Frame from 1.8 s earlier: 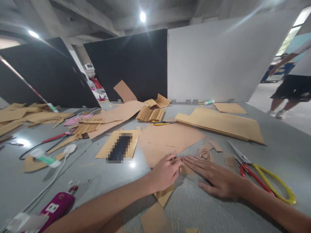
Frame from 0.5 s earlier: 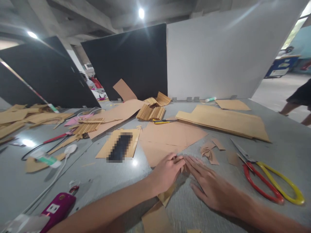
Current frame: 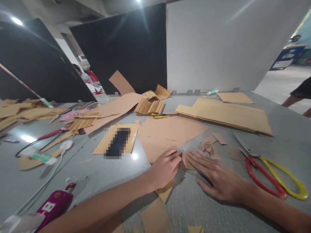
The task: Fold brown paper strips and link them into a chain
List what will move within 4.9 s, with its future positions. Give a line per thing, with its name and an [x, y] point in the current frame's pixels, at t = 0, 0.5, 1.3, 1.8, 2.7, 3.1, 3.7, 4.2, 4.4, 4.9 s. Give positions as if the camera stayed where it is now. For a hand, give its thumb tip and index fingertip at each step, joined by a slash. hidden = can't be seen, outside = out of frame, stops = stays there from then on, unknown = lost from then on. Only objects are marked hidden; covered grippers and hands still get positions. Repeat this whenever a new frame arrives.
small brown paper square: [182, 163] hidden hidden [182, 164] [180, 167] [178, 161] [184, 162] [185, 159] [184, 160] [185, 155]
small brown paper strip: [188, 163] [186, 163] [185, 163] [187, 162] [201, 158] hidden hidden hidden hidden [200, 152]
left hand: [181, 163]/[184, 164] [180, 165]/[184, 164] [180, 165]/[185, 164] [183, 168]/[185, 166] [180, 165]/[184, 157] [180, 164]/[182, 154] [186, 152]/[187, 153] [185, 150]/[183, 152] [183, 148]/[184, 152] [186, 152]/[188, 154]
right hand: [199, 179]/[186, 159] [199, 183]/[186, 159] [197, 181]/[184, 160] [199, 182]/[185, 161] [204, 170]/[196, 158] [203, 171]/[193, 161] [195, 164]/[189, 149] [193, 155]/[187, 152] [195, 157]/[190, 157] [191, 162]/[183, 152]

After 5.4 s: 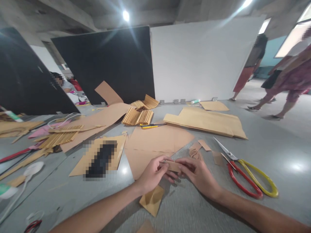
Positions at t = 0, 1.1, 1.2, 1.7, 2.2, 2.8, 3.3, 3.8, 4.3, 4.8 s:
small brown paper square: [173, 167] [174, 168] [175, 168] [175, 171] [177, 178] [178, 182] [175, 170] [176, 182] [177, 175] [177, 178]
left hand: [173, 163]/[175, 163] [174, 165]/[177, 165] [174, 165]/[176, 165] [176, 169]/[177, 165] [178, 176]/[179, 174] [175, 185]/[176, 191] [166, 170]/[167, 175] [170, 181]/[171, 187] [170, 176]/[175, 176] [176, 182]/[173, 188]
right hand: [179, 165]/[174, 165] [179, 166]/[175, 165] [178, 166]/[174, 165] [178, 168]/[175, 171] [178, 174]/[180, 183] [183, 181]/[180, 186] [188, 163]/[186, 167] [180, 182]/[183, 191] [185, 176]/[189, 188] [183, 177]/[178, 181]

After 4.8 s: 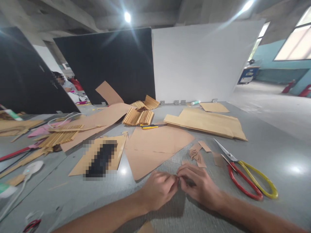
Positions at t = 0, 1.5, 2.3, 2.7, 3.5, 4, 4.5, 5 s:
small brown paper square: [178, 179] [177, 175] [176, 171] [172, 167] [173, 167] [174, 171] [174, 173] [173, 174]
left hand: [176, 182]/[174, 189] [175, 172]/[176, 179] [176, 168]/[181, 170] [172, 161]/[177, 163] [174, 164]/[178, 165] [178, 170]/[179, 171] [176, 167]/[178, 173] [174, 167]/[177, 169]
right hand: [183, 177]/[179, 181] [183, 172]/[179, 173] [182, 170]/[174, 161] [182, 170]/[173, 162] [181, 174]/[172, 173] [177, 171]/[176, 172] [175, 171]/[177, 176] [173, 176]/[177, 179]

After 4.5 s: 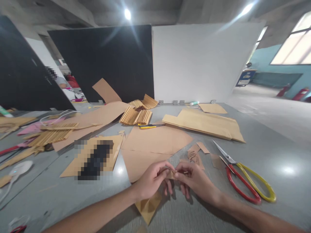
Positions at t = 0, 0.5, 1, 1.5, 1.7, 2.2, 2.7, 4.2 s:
left hand: [174, 169]/[175, 175] [171, 169]/[175, 171] [174, 169]/[171, 174] [175, 172]/[173, 174] [175, 172]/[174, 175] [176, 174]/[173, 175] [172, 166]/[171, 167] [176, 173]/[178, 172]
right hand: [173, 173]/[175, 178] [171, 179]/[174, 181] [172, 176]/[176, 182] [171, 178]/[177, 183] [171, 180]/[177, 184] [172, 181]/[175, 185] [176, 176]/[176, 176] [177, 180]/[175, 186]

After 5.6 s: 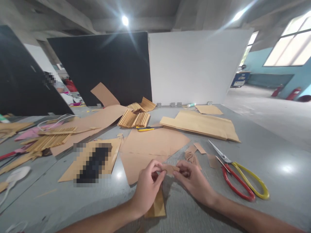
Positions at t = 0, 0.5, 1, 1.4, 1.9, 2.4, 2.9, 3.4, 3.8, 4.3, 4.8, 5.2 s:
small brown paper square: [170, 170] [171, 171] [172, 173] [172, 174] [171, 175] [170, 174] [173, 173] [173, 174] [173, 176] [172, 177] [170, 173] [171, 178]
left hand: [166, 171]/[164, 171] [170, 174]/[169, 180] [170, 175]/[171, 176] [170, 172]/[172, 169] [172, 175]/[170, 183] [171, 172]/[168, 169] [170, 175]/[170, 172] [170, 177]/[169, 176] [169, 175]/[166, 180] [172, 177]/[172, 176] [171, 173]/[167, 180] [165, 163]/[175, 172]
right hand: [172, 171]/[176, 176] [172, 172]/[173, 176] [173, 172]/[173, 175] [173, 172]/[173, 175] [173, 174]/[174, 178] [173, 173]/[177, 175] [170, 179]/[170, 179] [171, 179]/[170, 179] [170, 180]/[170, 181] [172, 177]/[176, 184] [171, 175]/[175, 184] [179, 180]/[174, 180]

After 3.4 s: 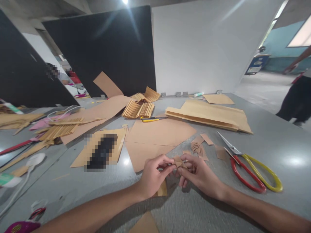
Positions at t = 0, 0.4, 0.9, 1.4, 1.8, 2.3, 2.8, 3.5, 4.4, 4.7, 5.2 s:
left hand: [176, 167]/[174, 166] [175, 165]/[172, 169] [178, 167]/[178, 166] [176, 163]/[173, 170] [170, 154]/[181, 162] [181, 169]/[180, 170] [181, 168]/[182, 175] [179, 165]/[181, 176] [178, 163]/[178, 165] [180, 165]/[180, 166] [179, 165]/[184, 172]
right hand: [177, 169]/[176, 169] [176, 170]/[176, 171] [178, 167]/[182, 174] [177, 165]/[181, 174] [185, 170]/[179, 169] [182, 174]/[182, 177] [180, 166]/[183, 171] [182, 167]/[183, 172] [184, 169]/[179, 162] [181, 163]/[179, 168] [183, 170]/[179, 173]

